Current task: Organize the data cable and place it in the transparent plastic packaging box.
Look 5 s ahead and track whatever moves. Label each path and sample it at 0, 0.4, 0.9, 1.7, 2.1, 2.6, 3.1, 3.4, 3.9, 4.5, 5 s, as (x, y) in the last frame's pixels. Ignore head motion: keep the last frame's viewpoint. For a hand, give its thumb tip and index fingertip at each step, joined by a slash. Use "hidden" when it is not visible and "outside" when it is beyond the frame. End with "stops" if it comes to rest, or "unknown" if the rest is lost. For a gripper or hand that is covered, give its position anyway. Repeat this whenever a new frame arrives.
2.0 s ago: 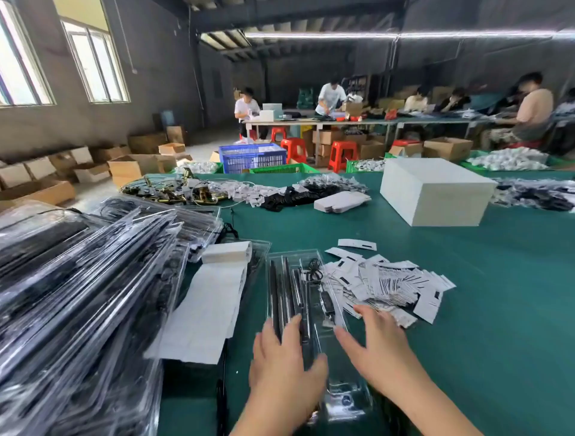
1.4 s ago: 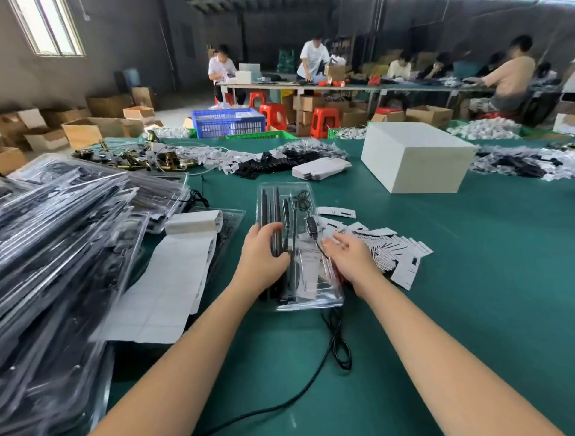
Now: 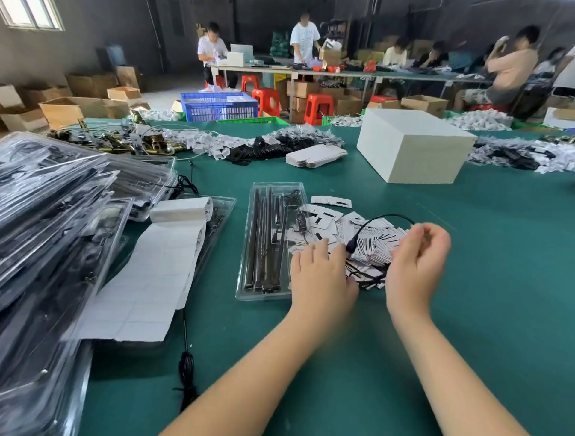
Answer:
black USB data cable: (367, 272) (363, 276) (377, 271) (396, 314) (391, 289) (346, 262) (340, 247) (323, 250) (326, 259) (346, 272) (333, 242)
left hand: (350, 276)/(341, 246) (339, 288)/(341, 255) (347, 285)/(345, 281) (381, 318)/(382, 299) (387, 281)/(382, 279) (333, 228)/(355, 238) (342, 223)/(352, 231) (317, 214)/(329, 216) (318, 237)/(322, 238) (337, 255)/(354, 262) (337, 242)/(333, 253)
right hand: (420, 227)/(414, 228) (402, 231)/(399, 236) (448, 224)/(444, 223) (476, 230)/(455, 230) (449, 224)/(430, 220) (362, 249)/(352, 259) (349, 255)/(339, 248) (320, 271)/(328, 263) (341, 268)/(334, 257) (356, 280)/(332, 252) (349, 250)/(354, 237)

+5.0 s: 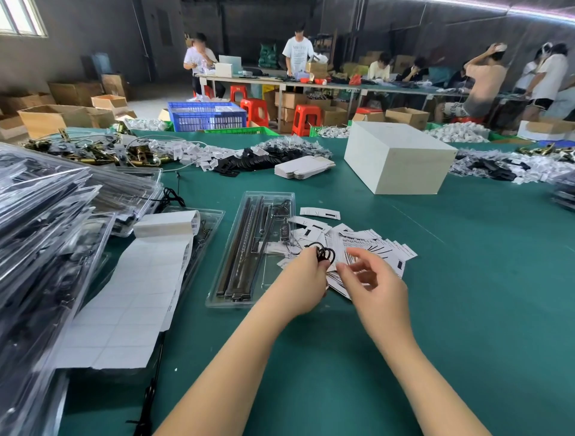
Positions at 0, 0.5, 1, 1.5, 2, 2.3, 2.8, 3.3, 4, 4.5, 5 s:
clear plastic packaging box with black rods: (258, 246) (258, 246) (258, 246) (258, 246) (258, 246) (261, 250) (272, 247) (276, 244) (281, 246) stops
black USB data cable: (323, 255) (331, 255) (333, 263) (334, 266) (318, 273) (320, 272) (327, 265) (330, 266) (330, 272) hidden hidden
left hand: (327, 256)/(323, 268) (319, 266)/(323, 253) (322, 276)/(322, 242) (311, 271)/(314, 270) (313, 297)/(294, 242) (292, 328)/(285, 259) (303, 287)/(295, 262) (314, 275)/(300, 263) (317, 273)/(302, 263) (318, 270)/(305, 252) (322, 274)/(308, 254)
right hand: (339, 265)/(343, 252) (325, 261)/(323, 240) (327, 264)/(316, 262) (324, 269)/(326, 254) (335, 263)/(336, 265) (339, 262)/(338, 264) (347, 259)/(345, 260) (333, 263)/(335, 262) (323, 273)/(321, 264) (295, 288)/(295, 284) (306, 283)/(300, 276)

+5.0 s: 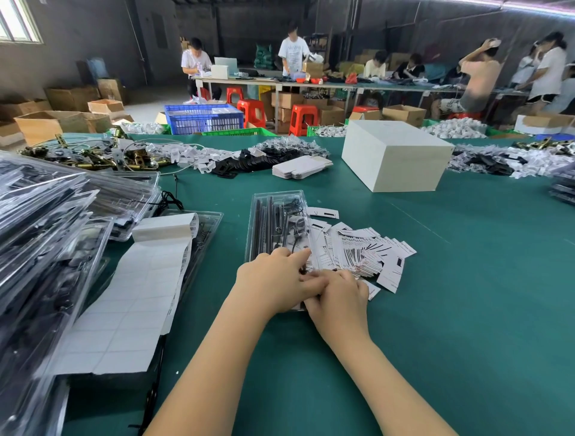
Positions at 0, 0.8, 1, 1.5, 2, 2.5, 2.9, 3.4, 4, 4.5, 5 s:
clear plastic packaging box with black rods: (279, 248) (278, 249) (278, 252) (277, 262) (279, 259) stops
black USB data cable: hidden (304, 287) (300, 286) (291, 280) (291, 292) (285, 284) (285, 283) (283, 289) (283, 293) (282, 283) (287, 281)
left hand: (322, 273)/(307, 253) (317, 302)/(309, 255) (313, 309)/(307, 261) (319, 313)/(291, 302) (303, 309)/(296, 268) (286, 296)/(297, 262) (285, 289)/(299, 260) (278, 287)/(295, 259) (275, 284)/(293, 258) (284, 294)/(297, 264) (298, 305)/(303, 266)
right hand: (305, 283)/(300, 276) (320, 290)/(325, 256) (322, 279)/(316, 260) (306, 261)/(314, 256) (325, 261)/(314, 256) (323, 252)/(318, 249) (320, 250)/(319, 244) (322, 256)/(309, 249) (308, 251)/(303, 251) (316, 262)/(306, 257) (319, 266)/(303, 248)

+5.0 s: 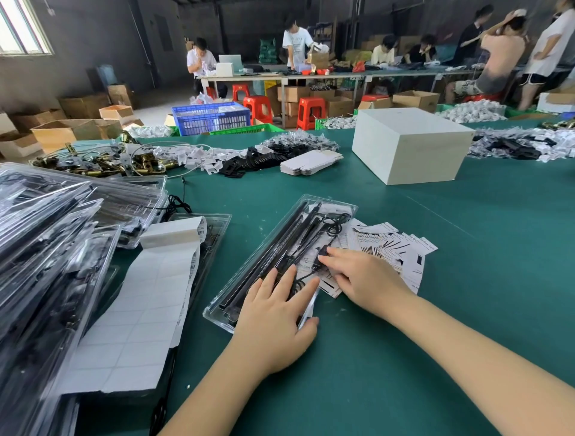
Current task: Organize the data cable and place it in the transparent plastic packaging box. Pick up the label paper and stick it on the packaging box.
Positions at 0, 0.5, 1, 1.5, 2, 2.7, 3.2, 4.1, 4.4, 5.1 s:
clear plastic packaging box with black rods: (289, 259) (289, 260) (288, 261) (288, 261) (284, 243) (285, 254) (265, 245) (257, 249) (255, 250) (262, 257)
black USB data cable: (299, 285) (299, 286) (299, 287) (299, 287) (295, 286) (317, 292) (303, 272) (300, 274) (300, 273) (293, 266)
left hand: (313, 311)/(316, 269) (308, 309)/(319, 272) (308, 308)/(319, 271) (304, 314)/(298, 269) (310, 299)/(287, 259) (289, 281)/(280, 269) (276, 272)/(264, 262) (269, 272)/(255, 267) (269, 271)/(253, 266) (266, 274)/(257, 269)
right hand: (333, 268)/(315, 249) (330, 273)/(315, 250) (320, 265)/(320, 254) (307, 280)/(313, 276) (293, 257)/(309, 260) (299, 266)/(303, 254) (293, 300)/(297, 280) (309, 305)/(309, 289) (311, 299)/(313, 268) (329, 276)/(317, 265)

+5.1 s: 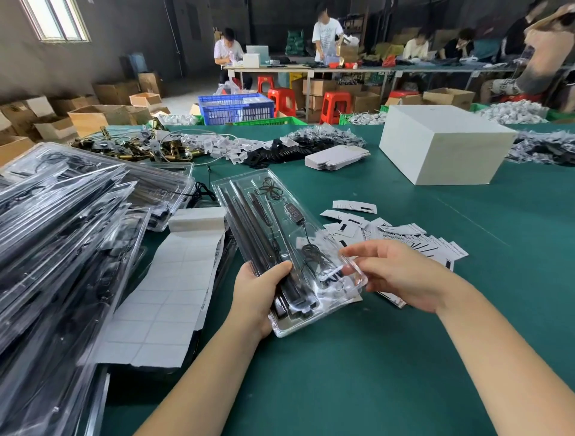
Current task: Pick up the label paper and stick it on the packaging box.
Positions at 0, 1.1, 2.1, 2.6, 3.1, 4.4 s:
black USB data cable: (316, 261) (314, 262) (322, 269) (327, 275) (326, 280) (325, 273)
left hand: (289, 267)/(279, 260) (293, 269)/(285, 262) (290, 272)/(260, 252) (308, 280)/(314, 253) (311, 280)/(317, 255) (295, 281)/(312, 256)
right hand: (353, 273)/(341, 261) (311, 285)/(320, 283) (323, 284)/(322, 280) (321, 289)/(330, 246) (363, 293)/(329, 266) (328, 308)/(338, 285)

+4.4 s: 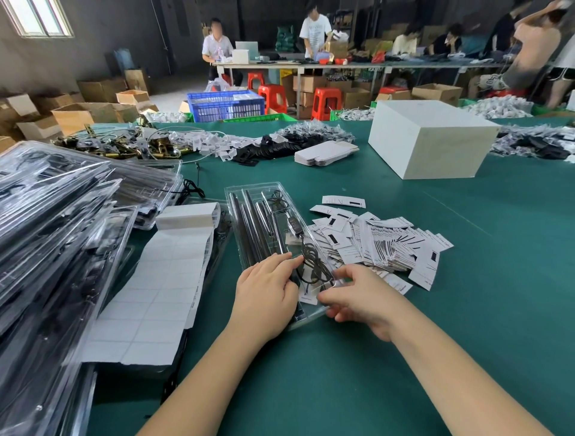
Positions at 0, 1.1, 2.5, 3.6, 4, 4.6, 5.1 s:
clear plastic packaging box with black rods: (277, 250) (279, 230) (291, 213) (317, 235) (315, 234) (313, 247) (301, 255)
black USB data cable: (314, 267) (316, 247) (332, 254) (347, 282) (345, 278) (340, 287) (317, 282)
left hand: (284, 276)/(301, 250) (280, 262)/(264, 231) (298, 265)/(282, 244) (309, 284)/(299, 255) (306, 280)/(295, 255) (309, 278)/(290, 258) (306, 273)/(304, 265)
right hand: (317, 301)/(326, 278) (315, 288)/(318, 270) (329, 307)/(332, 286) (330, 219)/(336, 211) (336, 215)/(336, 224) (350, 236)/(357, 262) (330, 254)/(332, 262)

